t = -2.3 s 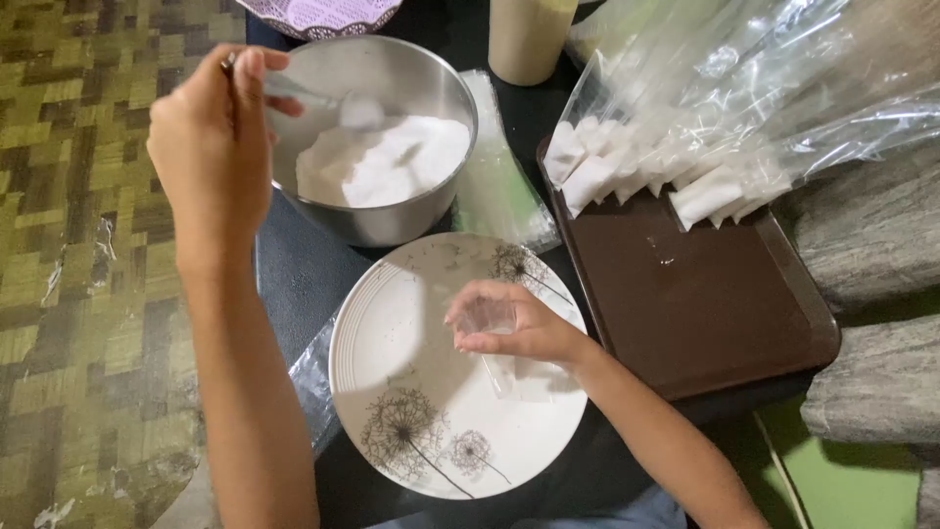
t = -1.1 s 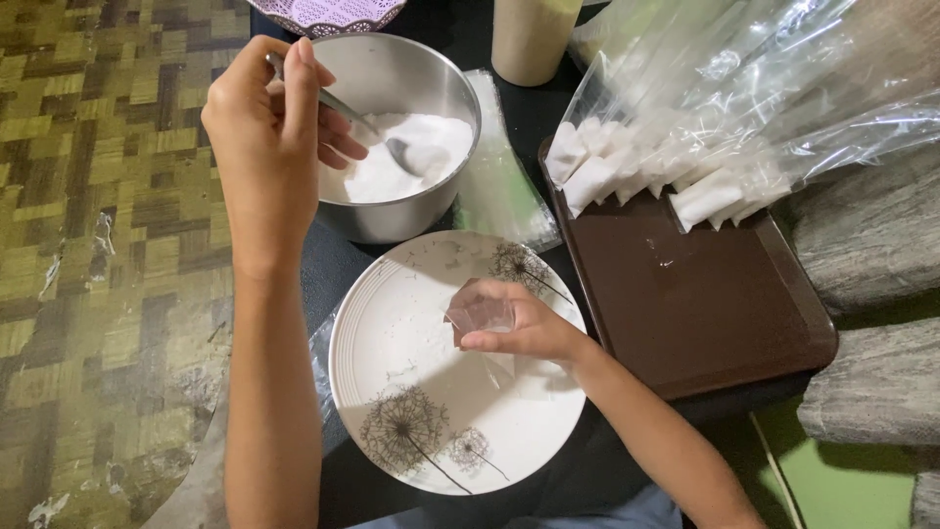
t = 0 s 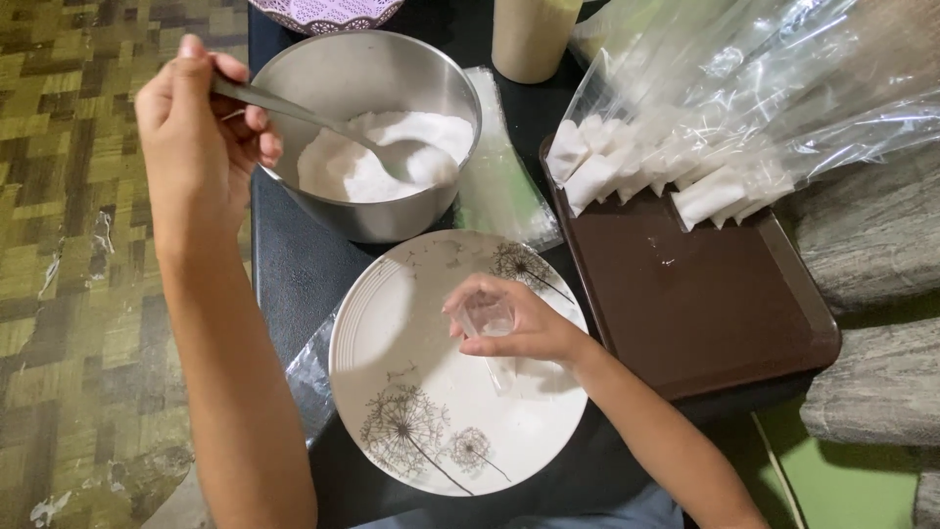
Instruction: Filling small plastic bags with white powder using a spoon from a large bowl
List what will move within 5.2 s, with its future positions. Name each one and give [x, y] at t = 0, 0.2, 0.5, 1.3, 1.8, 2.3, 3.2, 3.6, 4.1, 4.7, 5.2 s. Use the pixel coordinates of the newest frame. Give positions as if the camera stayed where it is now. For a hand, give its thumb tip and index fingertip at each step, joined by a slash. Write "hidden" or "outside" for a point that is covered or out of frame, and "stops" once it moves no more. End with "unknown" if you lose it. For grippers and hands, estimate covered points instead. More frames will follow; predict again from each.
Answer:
metal spoon: [335, 128] [376, 177] [396, 205] [444, 228] [440, 224] [436, 220] [289, 89] [328, 123] [305, 89] [374, 113] [310, 106]
left hand: [192, 42]/[244, 80] [265, 55]/[301, 102] [309, 69]/[339, 129] [414, 129]/[423, 186] [401, 121]/[418, 183] [404, 125]/[424, 182] [250, 72]/[261, 86] [296, 92]/[311, 115] [269, 51]/[278, 85] [355, 92]/[366, 99] [285, 81]/[288, 101]
right hand: [460, 349]/[447, 315] [461, 346]/[449, 315] [463, 349]/[446, 297] [475, 304]/[452, 315] [477, 305]/[451, 310] [476, 306]/[453, 322] [465, 335]/[447, 318] stops

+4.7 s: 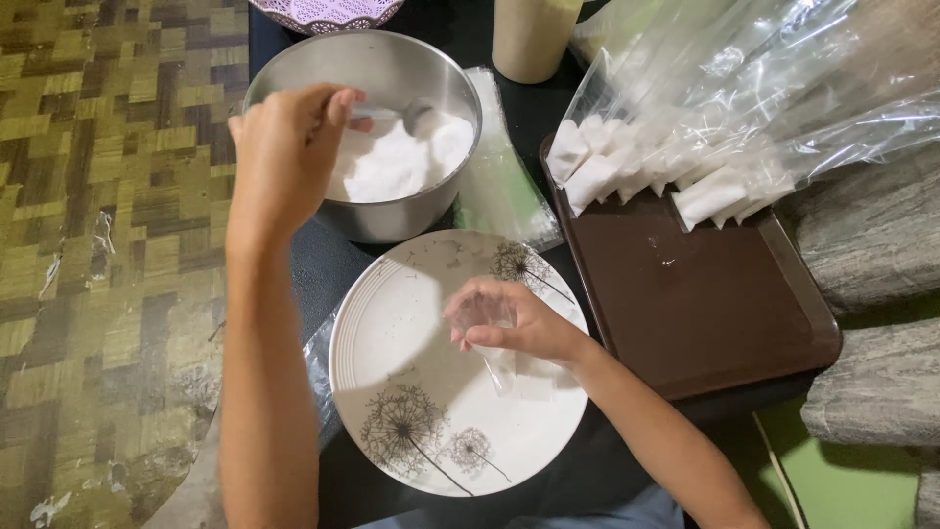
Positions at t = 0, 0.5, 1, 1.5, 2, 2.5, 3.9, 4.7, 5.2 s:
metal spoon: [374, 112] [310, 105] [379, 110] [366, 112] [351, 114] [344, 121] [306, 119] [382, 209] [427, 235]
left hand: [355, 90]/[366, 98] [286, 80]/[288, 100] [357, 92]/[365, 95] [286, 84]/[286, 118] [294, 61]/[323, 88] [278, 71]/[322, 98] [156, 53]/[224, 83] [298, 97]/[337, 149] [375, 135]/[399, 193]
right hand: [466, 336]/[446, 320] [462, 339]/[446, 321] [464, 338]/[446, 322] [463, 336]/[445, 320] [467, 338]/[446, 318] [464, 337]/[446, 321] [460, 345]/[447, 310] [472, 327]/[447, 302] [473, 300]/[450, 310]

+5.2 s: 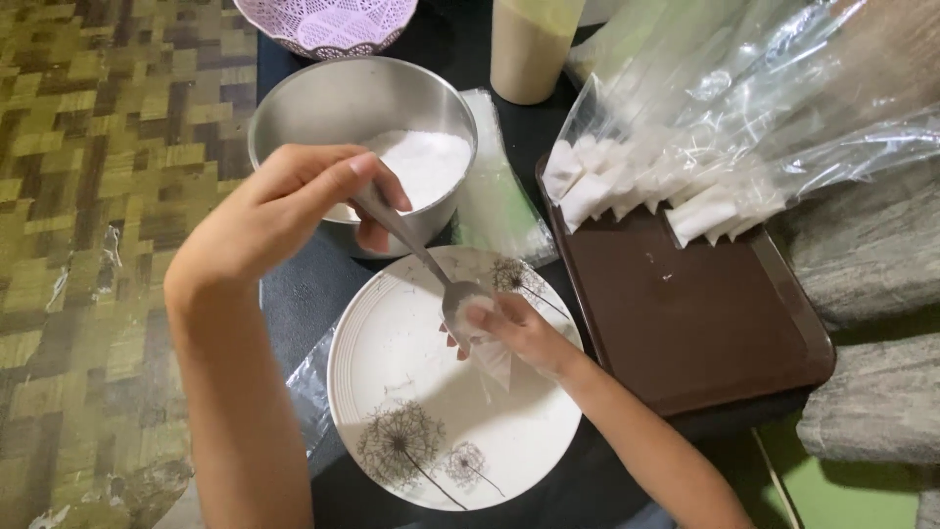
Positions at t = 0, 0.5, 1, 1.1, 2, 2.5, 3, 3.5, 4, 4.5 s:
metal spoon: [423, 254] [423, 257] [414, 247] [414, 246] [439, 276] [448, 278] [347, 143] [336, 152] [339, 155] [344, 160]
small clear plastic bag: [489, 350] [489, 352] [487, 349] [487, 349] [485, 353] [488, 349] [494, 328] [483, 329] [486, 327] [480, 332]
left hand: [375, 161]/[397, 215] [377, 163]/[403, 218] [359, 148]/[395, 202] [361, 151]/[394, 207] [411, 197]/[431, 243] [431, 212]/[442, 249] [203, 58]/[273, 90] [291, 89]/[323, 128] [291, 82]/[319, 128] [265, 70]/[319, 127]
right hand: [469, 316]/[448, 325] [472, 314]/[452, 334] [475, 323]/[454, 321] [471, 317]/[454, 332] [469, 343]/[443, 332] [462, 357]/[443, 333] [470, 316]/[470, 291] [454, 338]/[451, 302] [455, 331]/[452, 319] [452, 346]/[451, 337]

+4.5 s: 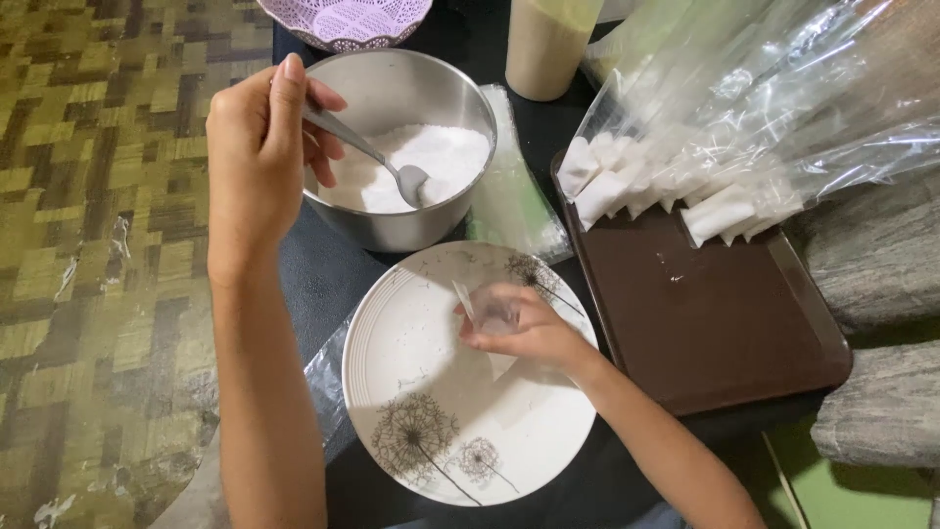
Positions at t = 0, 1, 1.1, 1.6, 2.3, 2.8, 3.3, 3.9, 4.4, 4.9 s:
metal spoon: [367, 150] [376, 185] [387, 195] [431, 227] [465, 250] [465, 253] [472, 268] [475, 264] [475, 261] [483, 273]
left hand: [293, 57]/[342, 116] [258, 67]/[308, 120] [286, 75]/[329, 133] [374, 126]/[404, 173] [438, 164]/[451, 218] [440, 171]/[453, 221] [454, 189]/[468, 239] [460, 182]/[467, 236] [462, 186]/[471, 232] [475, 205]/[479, 247]
right hand: [467, 341]/[466, 332] [469, 346]/[460, 302] [469, 342]/[462, 307] [483, 315]/[475, 337] [493, 295]/[467, 326] [489, 298]/[462, 322] [492, 304]/[466, 322] [485, 318]/[463, 326] [485, 317]/[465, 327] [474, 345]/[469, 330]

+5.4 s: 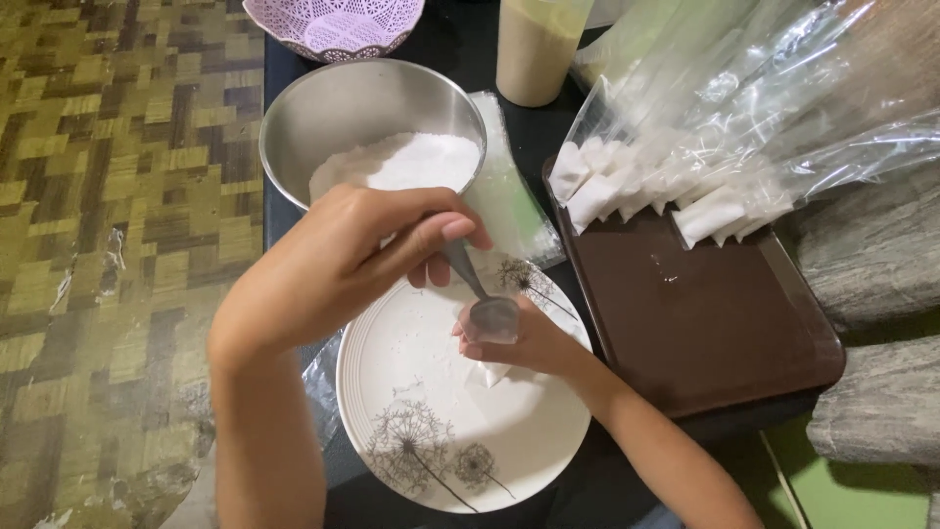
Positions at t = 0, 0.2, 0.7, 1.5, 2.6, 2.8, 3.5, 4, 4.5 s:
metal spoon: [473, 281] [461, 281] [457, 276] [307, 122] [389, 139] [385, 151] [346, 133] [374, 195] [416, 220]
left hand: [465, 227]/[479, 253] [450, 246]/[468, 277] [444, 257]/[450, 266] [141, 37]/[199, 9] [306, 79]/[346, 109] [295, 75]/[338, 108] [209, 68]/[257, 91] [254, 71]/[289, 109] [333, 86]/[362, 141]
right hand: [465, 352]/[465, 335] [466, 353]/[458, 337] [466, 355]/[459, 341] [465, 359]/[460, 334] [462, 364]/[450, 336] [462, 366]/[452, 335] [463, 361]/[450, 333] [463, 361]/[449, 324] [476, 365]/[451, 315]

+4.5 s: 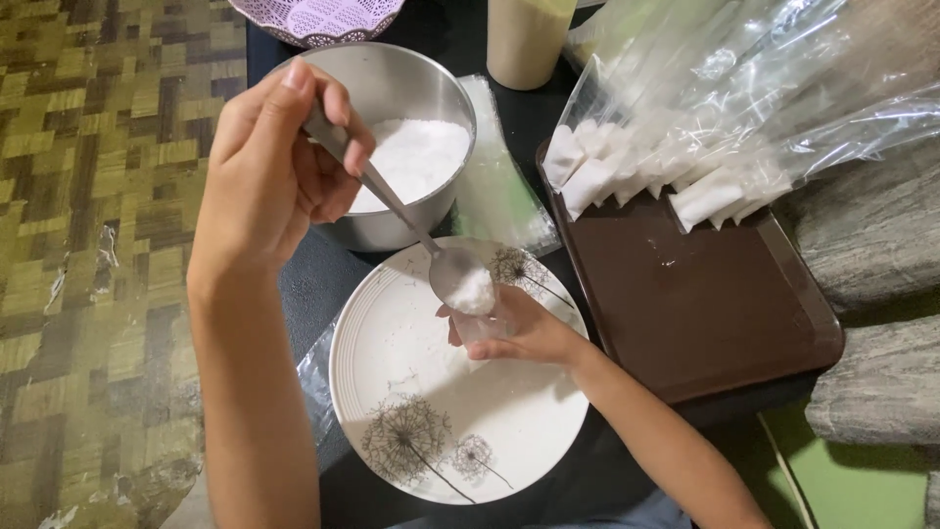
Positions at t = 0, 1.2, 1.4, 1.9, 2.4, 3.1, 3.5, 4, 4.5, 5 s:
metal spoon: [399, 209] [453, 263] [445, 258] [324, 85] [352, 109] [355, 117] [361, 118] [370, 112] [370, 117] [365, 129]
left hand: [303, 66]/[338, 125] [422, 156]/[442, 220] [409, 148]/[432, 209] [201, 50]/[253, 56] [314, 106]/[351, 105] [319, 104]/[335, 103] [328, 100]/[345, 98] [305, 96]/[345, 96] [277, 90]/[326, 101] [253, 78]/[300, 106]
right hand: [469, 357]/[443, 306] [470, 334]/[445, 326] [465, 349]/[455, 337] [462, 356]/[445, 324] [458, 354]/[440, 330] stops

